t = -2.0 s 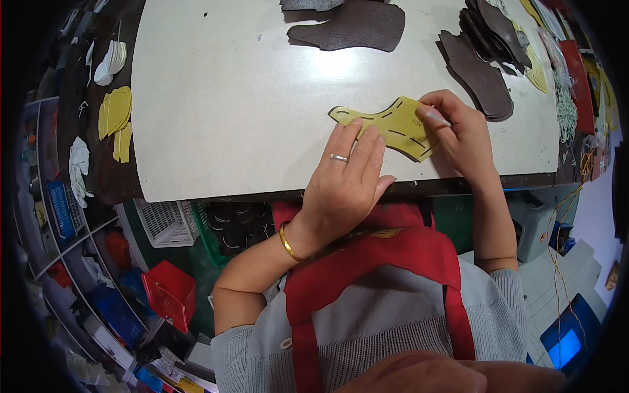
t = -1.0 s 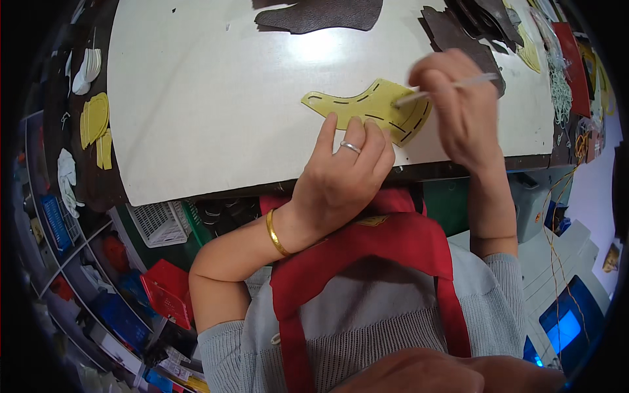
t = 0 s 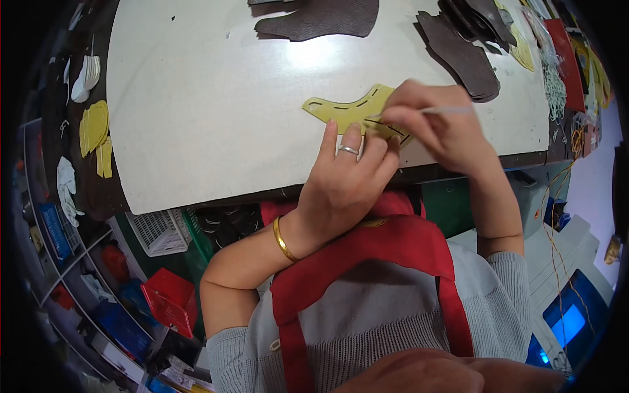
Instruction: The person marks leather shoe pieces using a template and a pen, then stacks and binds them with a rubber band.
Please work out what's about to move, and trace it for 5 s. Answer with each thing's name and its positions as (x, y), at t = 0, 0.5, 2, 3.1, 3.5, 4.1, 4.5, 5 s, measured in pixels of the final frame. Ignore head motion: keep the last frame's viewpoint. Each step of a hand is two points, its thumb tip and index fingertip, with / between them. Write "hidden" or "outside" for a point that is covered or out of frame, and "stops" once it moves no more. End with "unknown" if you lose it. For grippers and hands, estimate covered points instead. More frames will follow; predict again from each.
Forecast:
white marking pen: (423, 111) (459, 112) (420, 94) (422, 89) (438, 86) (449, 95) (478, 114) (439, 71)
brown leather shoe piece: (322, 19) (322, 19) (385, 145) hidden hidden hidden hidden hidden
left hand: (377, 166)/(387, 140) (371, 160)/(385, 139) (371, 181)/(363, 136) (363, 153)/(383, 133) (377, 163)/(384, 138) (386, 167)/(388, 143) (379, 165)/(390, 142) (375, 154)/(382, 140)
right hand: (385, 109)/(400, 107) (431, 104)/(437, 108) (397, 97)/(394, 87) (413, 105)/(411, 90) (408, 82)/(398, 88) (391, 104)/(402, 98) (440, 106)/(444, 110) (429, 75)/(422, 71)

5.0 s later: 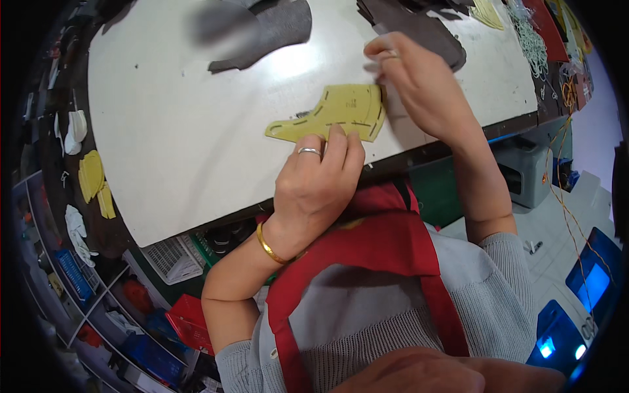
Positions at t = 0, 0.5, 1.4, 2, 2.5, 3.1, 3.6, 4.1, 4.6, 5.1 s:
yellow shoe template: (334, 114) (435, 24) (333, 112) (330, 114) (330, 112) (330, 114) (353, 117) (445, 37) (369, 79) (312, 130)
white marking pen: (387, 55) (386, 60) (384, 69) (367, 61) (381, 54) (417, 92) (471, 63) (506, 47) (451, 53) (348, 95)
stack of brown leather pieces: (224, 22) (224, 22) (224, 22) (224, 22) (224, 22) (224, 22) (224, 22) (262, 12) (256, 55) (256, 55)
brown leather shoe piece: (270, 34) (307, 68) (350, 135) hidden hidden hidden hidden (415, 40) (415, 30) (415, 30)
brown leather shoe piece: hidden hidden hidden hidden hidden hidden hidden (296, 49) (310, 129) (328, 151)
left hand: (342, 155)/(345, 139) (299, 113)/(295, 103) (324, 162)/(323, 130) (331, 159)/(336, 131) (334, 161)/(336, 131) (333, 154)/(347, 129) (324, 128)/(335, 119) (299, 64)/(283, 22) (328, 162)/(330, 142) (333, 185)/(307, 150)
right hand: (375, 63)/(372, 60) (468, 26)/(461, 22) (368, 84)/(367, 70) (334, 66)/(333, 70) (338, 76)/(351, 68) (382, 91)/(395, 98) (370, 93)/(369, 82) (481, 33)/(469, 29) (409, 51)/(398, 47) (328, 100)/(329, 90)

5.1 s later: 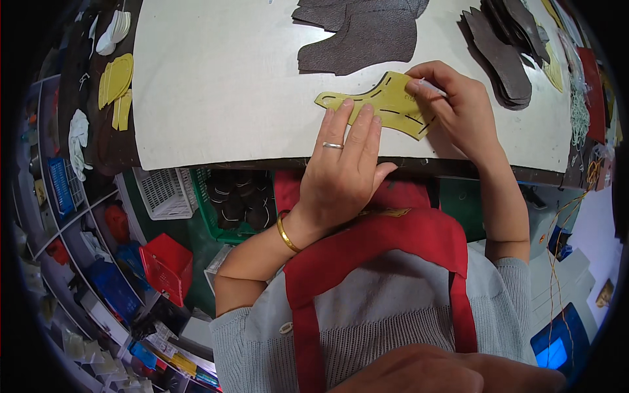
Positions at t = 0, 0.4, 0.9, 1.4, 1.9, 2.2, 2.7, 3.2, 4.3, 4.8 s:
yellow shoe template: (385, 105) (388, 101) (379, 104) (385, 102) (385, 99) (389, 99) (514, 62) (389, 102) (394, 108) (377, 113)
white marking pen: (430, 87) (447, 73) (421, 64) (466, 77) (476, 107) (460, 65) (452, 77) (445, 87) (500, 77) (408, 78)
brown leather shoe piece: (395, 131) hidden hidden hidden hidden hidden (497, 70) (504, 63) stops
brown leather shoe piece: (362, 44) (362, 44) (362, 44) (362, 44) (362, 44) (362, 44) (388, 76) (339, 103) hidden hidden
left hand: (382, 166)/(375, 122) (370, 136)/(379, 115) (387, 150)/(395, 124) (393, 154)/(397, 125) (392, 150)/(394, 128) (389, 141)/(394, 122) (383, 133)/(391, 92) (388, 172)/(386, 129) (384, 153)/(398, 131) (397, 158)/(399, 137)
right hand: (412, 83)/(413, 76) (426, 93)/(430, 74) (386, 71)/(385, 68) (410, 80)/(418, 78) (439, 96)/(455, 106) (442, 72)/(441, 69) (539, 71)/(536, 64) (424, 84)/(426, 80) (446, 72)/(445, 53) (342, 93)/(361, 81)

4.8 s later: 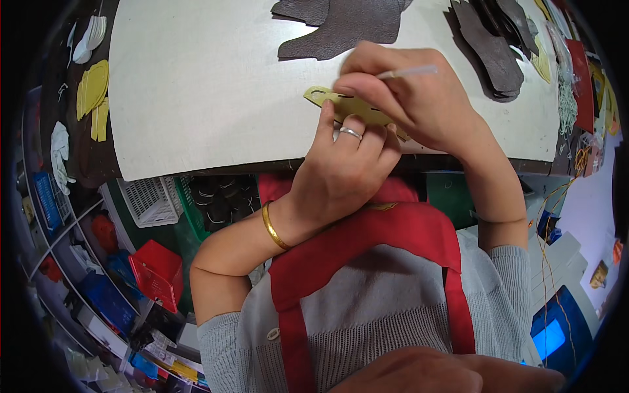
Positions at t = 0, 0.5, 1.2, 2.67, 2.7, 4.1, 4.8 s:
yellow shoe template: (362, 110) (370, 102) (379, 100) (378, 94) (379, 95) (380, 95) (401, 94)
white marking pen: (395, 74) (438, 113) (446, 91) (439, 62) (442, 64) (491, 102) (445, 98)
brown leather shoe piece: (344, 31) (344, 31) (344, 31) (389, 124) (391, 124) hidden (429, 128)
left hand: (384, 155)/(385, 134) (379, 152)/(386, 128) (372, 149)/(386, 124) (362, 138)/(370, 115) (359, 137)/(369, 115) (380, 145)/(389, 117) (371, 115)/(383, 95)
right hand: (325, 92)/(345, 78) (390, 109)/(405, 102) (447, 97)/(446, 92) (418, 80)/(418, 62) (418, 84)/(420, 63) (450, 90)/(453, 96) (447, 84)/(448, 70)

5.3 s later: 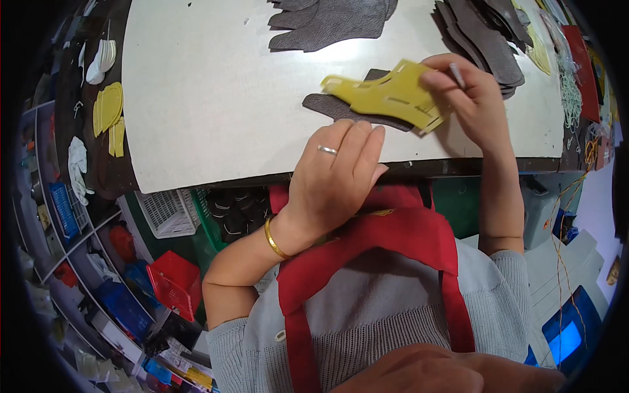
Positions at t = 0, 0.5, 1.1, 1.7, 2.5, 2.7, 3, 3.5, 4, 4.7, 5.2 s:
yellow shoe template: (391, 95) (375, 100) (373, 100) (366, 98) (369, 99) (373, 99) (363, 99) (399, 96) (390, 95) (372, 97) (371, 100)
white marking pen: (457, 76) (415, 78) (431, 57) (425, 94) (426, 67) (414, 52) (398, 65) (443, 95) (456, 73) (428, 56) (437, 50)
brown leather shoe piece: (356, 110) (384, 124) hidden hidden hidden hidden hidden (423, 131) (489, 44) stops
brown leather shoe piece: (332, 29) (332, 29) (332, 29) (332, 29) (332, 29) (332, 29) (332, 29) (332, 29) (353, 109) (385, 125) hidden
left hand: (376, 170)/(378, 128) (374, 165)/(364, 120) (370, 147)/(382, 118) (371, 148)/(383, 117) (378, 146)/(382, 118) (373, 143)/(383, 114) (375, 143)/(382, 114) (371, 121)/(378, 102) (373, 169)/(377, 128) (355, 137)/(363, 109) (372, 149)/(385, 118)
right hand: (433, 71)/(427, 65) (399, 76)/(402, 66) (395, 67)/(390, 55) (378, 97)/(390, 90) (392, 72)/(383, 70) (379, 52)/(388, 50) (365, 62)/(377, 60) (436, 79)/(437, 66) (432, 71)/(427, 63) (409, 83)/(413, 60) (400, 53)/(395, 49)

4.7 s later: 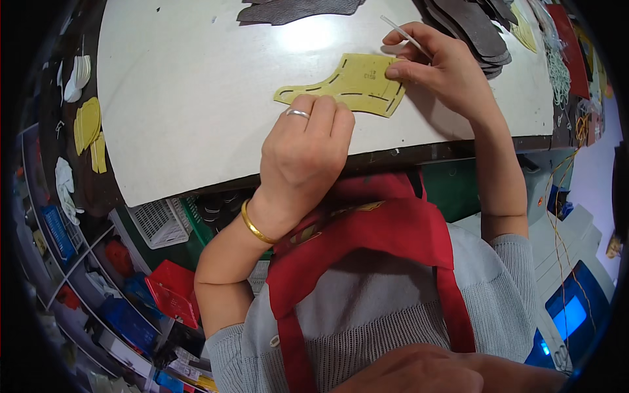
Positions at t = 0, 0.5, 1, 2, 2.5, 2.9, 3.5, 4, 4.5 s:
yellow shoe template: (350, 85) (349, 88) (352, 88) (350, 85) (493, 24) (354, 83) (354, 83) (332, 93) (348, 85)
white marking pen: (407, 38) (416, 30) (398, 21) (393, 33) (554, 55) (402, 54) (420, 45) (353, 51) (424, 64)
brown leather shoe piece: (366, 113) hidden hidden hidden (473, 23) stops
brown leather shoe piece: (300, 12) (300, 12) (300, 12) (300, 12) (347, 45) (370, 110) hidden hidden hidden
left hand: (335, 128)/(342, 99) (355, 139)/(365, 106) (358, 141)/(367, 106) (352, 123)/(364, 101) (335, 96)/(332, 59) (356, 155)/(347, 107) (337, 127)/(346, 97) (357, 136)/(358, 111) (353, 133)/(366, 102)
right hand: (388, 67)/(391, 43) (375, 36)/(370, 33) (356, 40)/(374, 31) (391, 42)/(396, 42) (522, 30)/(514, 20) (377, 57)/(376, 50) (395, 71)/(398, 42) (316, 72)/(314, 63) (373, 68)/(383, 68)

